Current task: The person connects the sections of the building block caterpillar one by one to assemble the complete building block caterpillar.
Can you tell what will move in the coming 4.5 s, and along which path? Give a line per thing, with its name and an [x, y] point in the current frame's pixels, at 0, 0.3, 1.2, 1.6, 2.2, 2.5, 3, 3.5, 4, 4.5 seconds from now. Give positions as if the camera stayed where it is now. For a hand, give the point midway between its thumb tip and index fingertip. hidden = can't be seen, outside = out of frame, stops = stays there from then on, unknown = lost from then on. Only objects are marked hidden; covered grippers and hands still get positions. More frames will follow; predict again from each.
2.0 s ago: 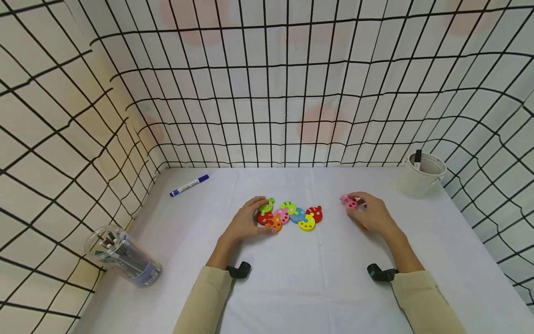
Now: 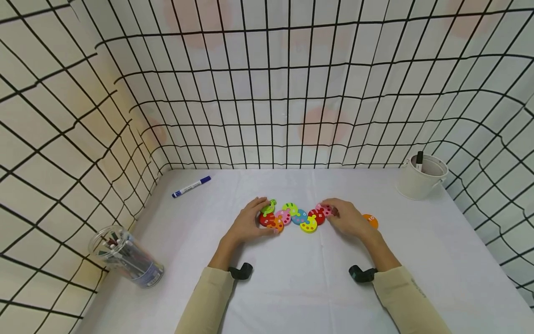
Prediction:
orange caterpillar block: [370, 222] [370, 222] [370, 222] [370, 223] [367, 224] [367, 224] [360, 221] [343, 219] [333, 217] [335, 217]
right hand: [327, 210] [327, 210] [356, 215] [372, 224] [369, 223] [368, 223] [359, 221] [345, 219] [335, 217] [336, 219]

